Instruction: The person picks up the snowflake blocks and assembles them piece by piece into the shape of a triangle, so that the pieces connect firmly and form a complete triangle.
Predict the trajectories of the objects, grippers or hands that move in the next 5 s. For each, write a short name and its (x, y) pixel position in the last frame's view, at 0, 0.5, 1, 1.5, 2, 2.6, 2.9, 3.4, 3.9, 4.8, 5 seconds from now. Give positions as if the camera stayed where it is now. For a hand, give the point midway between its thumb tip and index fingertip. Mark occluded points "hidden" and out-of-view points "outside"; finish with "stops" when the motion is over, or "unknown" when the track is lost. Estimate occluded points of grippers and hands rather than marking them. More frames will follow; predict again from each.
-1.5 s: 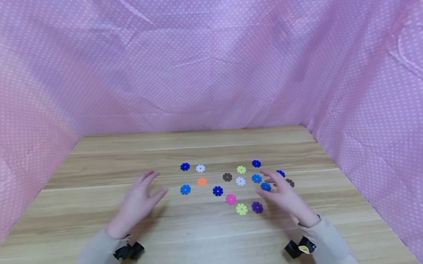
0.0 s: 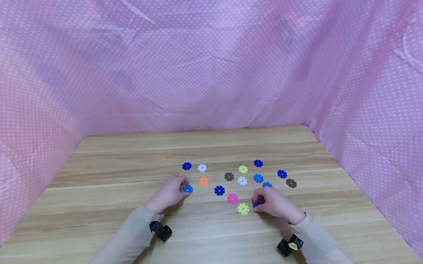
light blue snowflake block: (188, 189) (189, 184) (205, 181) (213, 184) (217, 185) (215, 186) (214, 187) (203, 182) (201, 184) (197, 182) (198, 182)
purple snowflake block: (258, 205) (251, 190) (230, 182) (223, 182) (223, 182) (221, 186) (220, 184) (212, 181) (211, 183) (205, 181) (206, 181)
left hand: (187, 192) (189, 185) (204, 182) (212, 186) (214, 188) (213, 193) (211, 190) (203, 185) (202, 186) (197, 184) (198, 184)
right hand: (254, 211) (245, 197) (227, 182) (220, 182) (221, 183) (219, 188) (217, 186) (227, 188) (238, 193) (239, 210) (239, 212)

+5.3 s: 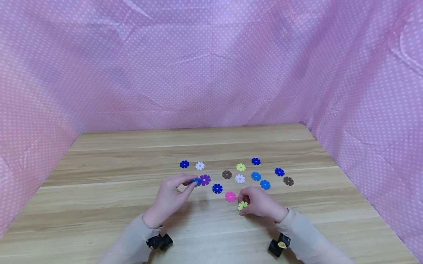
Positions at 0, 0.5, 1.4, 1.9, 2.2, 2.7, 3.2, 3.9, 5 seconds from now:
light blue snowflake block: (196, 181) (195, 181) (201, 183) (202, 184) (203, 184) (203, 184) (205, 184) (206, 188) (193, 188)
purple snowflake block: (205, 180) (204, 179) (210, 183) (211, 184) (212, 183) (213, 183) (214, 183) (215, 187) (202, 185)
yellow-green snowflake block: (243, 205) (240, 199) (223, 181) (223, 181) (223, 180) (223, 179) (224, 180) (223, 184) (212, 182)
left hand: (196, 184) (195, 183) (201, 185) (203, 186) (204, 185) (204, 185) (205, 185) (206, 188) (208, 184)
right hand: (239, 212) (236, 204) (222, 185) (220, 184) (221, 183) (220, 181) (221, 181) (220, 186) (218, 184)

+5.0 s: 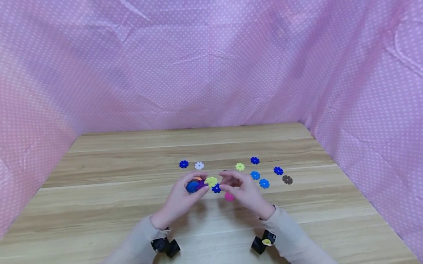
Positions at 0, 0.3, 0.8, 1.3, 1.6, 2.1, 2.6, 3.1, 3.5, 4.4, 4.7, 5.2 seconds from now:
purple snowflake block: (201, 184) (199, 183) (197, 186) (194, 186) (195, 185) (195, 183) (196, 185) (197, 188) (197, 188) (200, 189) (202, 190) (203, 193)
pink snowflake block: (229, 197) (229, 197) (229, 197) (229, 196) (229, 196) (224, 191) (222, 182) (218, 183) (217, 184) (219, 186) (222, 186) (220, 189)
left hand: (207, 183) (205, 183) (204, 183) (202, 184) (202, 184) (202, 182) (203, 183) (205, 187) (206, 186) (210, 189) (213, 190) (213, 193)
right hand: (217, 183) (223, 185) (223, 192) (223, 197) (225, 201) (221, 195) (218, 181) (214, 182) (214, 183) (215, 185) (217, 186) (216, 189)

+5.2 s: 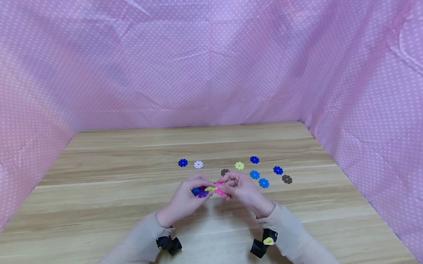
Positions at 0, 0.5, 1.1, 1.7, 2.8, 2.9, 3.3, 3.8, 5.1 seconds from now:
light blue snowflake block: (196, 191) (193, 190) (190, 191) (185, 190) (182, 189) (182, 189) (183, 189) (185, 190) (190, 192)
purple snowflake block: (203, 192) (200, 191) (198, 190) (193, 189) (190, 188) (190, 188) (190, 187) (193, 188) (198, 192)
yellow-green snowflake block: (211, 188) (209, 188) (207, 187) (202, 186) (198, 185) (198, 185) (200, 185) (201, 185) (208, 189)
pink snowflake block: (220, 189) (218, 188) (216, 187) (211, 186) (208, 184) (208, 184) (209, 184) (211, 184) (218, 189)
light blue snowflake block: (264, 183) (264, 183) (264, 183) (264, 183) (264, 184) (264, 185) (257, 186) (236, 186) (228, 186)
left hand: (213, 193) (211, 191) (210, 191) (203, 189) (200, 187) (200, 187) (202, 187) (203, 187) (210, 192)
right hand: (216, 188) (213, 187) (228, 183) (259, 179) (261, 188) (261, 188) (257, 189) (235, 189) (225, 189)

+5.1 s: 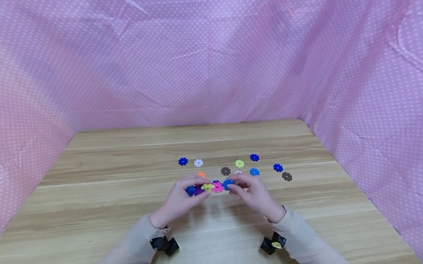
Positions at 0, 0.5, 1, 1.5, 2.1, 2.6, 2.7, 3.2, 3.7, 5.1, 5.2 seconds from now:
light blue snowflake block: (190, 191) (189, 188) (189, 189) (189, 186) (205, 149) (205, 147) (204, 148) (197, 148) (194, 148) stops
purple snowflake block: (198, 190) (196, 190) (196, 191) (196, 188) (208, 157) (206, 155) (206, 158) (199, 158) (196, 157) stops
yellow-green snowflake block: (208, 187) (205, 187) (205, 188) (206, 189) (212, 164) (208, 164) (207, 166) (201, 165) (199, 164) stops
pink snowflake block: (217, 187) (215, 186) (215, 188) (215, 194) (216, 173) (210, 173) (209, 175) (204, 175) (201, 173) stops
light blue snowflake block: (228, 184) (226, 184) (224, 186) (222, 195) (219, 181) (211, 182) (211, 183) (206, 183) (204, 182) stops
light blue snowflake block: (254, 172) (254, 172) (254, 172) (254, 172) (254, 172) (254, 172) (254, 172) (254, 172) (254, 172) (238, 177) (234, 176)
left hand: (210, 191) (210, 189) (211, 191) (207, 186) (201, 169) (204, 172) (204, 173) (199, 172) (197, 171) stops
right hand: (225, 187) (224, 185) (221, 187) (218, 195) (220, 183) (212, 186) (212, 186) (244, 168) (251, 171) (235, 181) (231, 181)

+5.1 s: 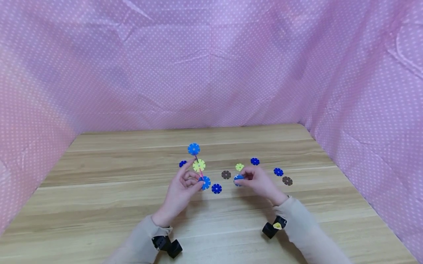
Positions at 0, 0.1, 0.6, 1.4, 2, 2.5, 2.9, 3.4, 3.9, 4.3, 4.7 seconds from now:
light blue snowflake block: (194, 149) (194, 149) (198, 150) (201, 152) (202, 152) (202, 152) (203, 152) (202, 152) (195, 151) (184, 148) (173, 146)
purple snowflake block: (196, 158) (197, 158) (200, 159) (203, 160) (203, 161) (204, 161) (205, 161) (203, 161) (196, 160) (186, 157) (175, 155)
yellow-green snowflake block: (199, 166) (200, 166) (202, 166) (204, 169) (204, 169) (206, 169) (206, 169) (204, 169) (197, 168) (188, 164) (177, 162)
pink snowflake block: (202, 175) (202, 175) (204, 176) (206, 178) (206, 178) (207, 178) (208, 178) (206, 178) (199, 177) (190, 173) (180, 171)
light blue snowflake block: (205, 183) (205, 183) (208, 184) (209, 187) (208, 187) (209, 187) (210, 187) (207, 188) (201, 185) (192, 182) (182, 179)
light blue snowflake block: (239, 180) (235, 179) (222, 182) (219, 183) (220, 183) (218, 184) (218, 185) (216, 185) (210, 184) (201, 179) (192, 176)
left hand: (197, 172) (197, 172) (201, 173) (202, 175) (202, 175) (204, 176) (204, 175) (203, 176) (196, 174) (185, 171) (175, 168)
right hand: (236, 184) (232, 184) (219, 187) (214, 187) (215, 187) (219, 187) (218, 188) (215, 189) (214, 186) (215, 183) (210, 183)

